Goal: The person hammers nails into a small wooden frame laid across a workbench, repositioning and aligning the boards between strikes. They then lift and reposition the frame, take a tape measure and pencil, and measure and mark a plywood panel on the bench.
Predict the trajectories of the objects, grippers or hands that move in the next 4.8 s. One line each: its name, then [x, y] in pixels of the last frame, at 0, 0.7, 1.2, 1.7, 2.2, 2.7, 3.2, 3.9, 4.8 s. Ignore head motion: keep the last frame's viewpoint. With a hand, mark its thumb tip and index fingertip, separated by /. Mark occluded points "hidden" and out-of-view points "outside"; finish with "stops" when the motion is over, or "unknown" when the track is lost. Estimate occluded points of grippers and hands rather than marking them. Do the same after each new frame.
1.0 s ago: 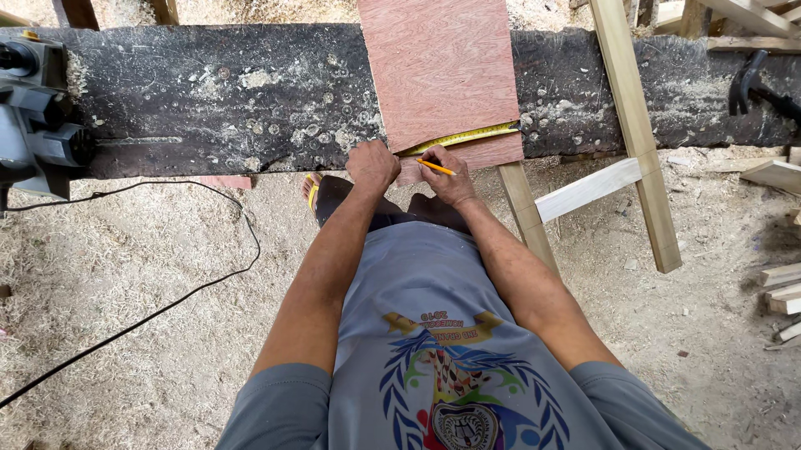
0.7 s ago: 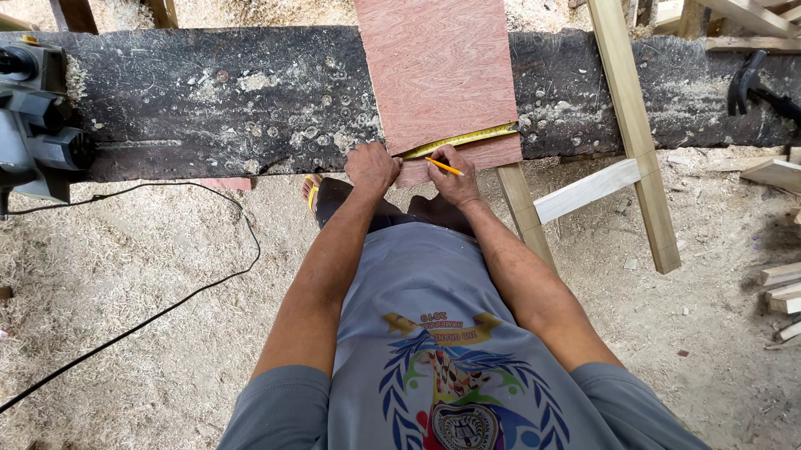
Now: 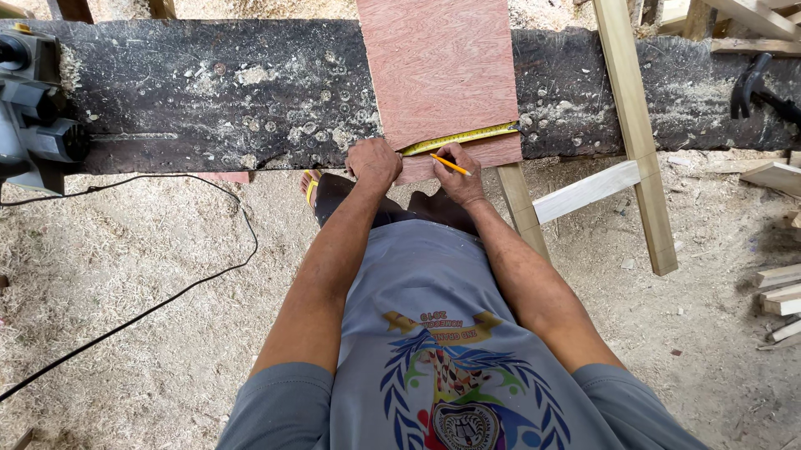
reddish plywood panel: [443, 75] [443, 75] [443, 75] [443, 75] [443, 75] [443, 75] [443, 75] [442, 70] [443, 102]
yellow tape measure: [453, 139] [450, 138] [450, 138] [450, 136] [450, 137] [451, 136] [451, 136] [451, 140] [408, 59]
orange pencil: [451, 165] [441, 165] [436, 164] [436, 162] [437, 162] [440, 159] [437, 156] [463, 157] [488, 143]
left hand: [406, 149]/[372, 146] [394, 149]/[374, 147] [401, 149]/[375, 148] [402, 149]/[375, 147] [403, 150]/[374, 148] [400, 149]/[373, 147] [403, 148]/[374, 147] [406, 146]/[382, 145] [373, 84]/[344, 96]
right hand: [422, 147]/[431, 139] [415, 147]/[423, 137] [411, 148]/[418, 139] [411, 146]/[419, 138] [412, 146]/[419, 138] [411, 145]/[419, 140] [407, 142]/[415, 136] [444, 150]/[445, 174] [472, 136]/[480, 151]

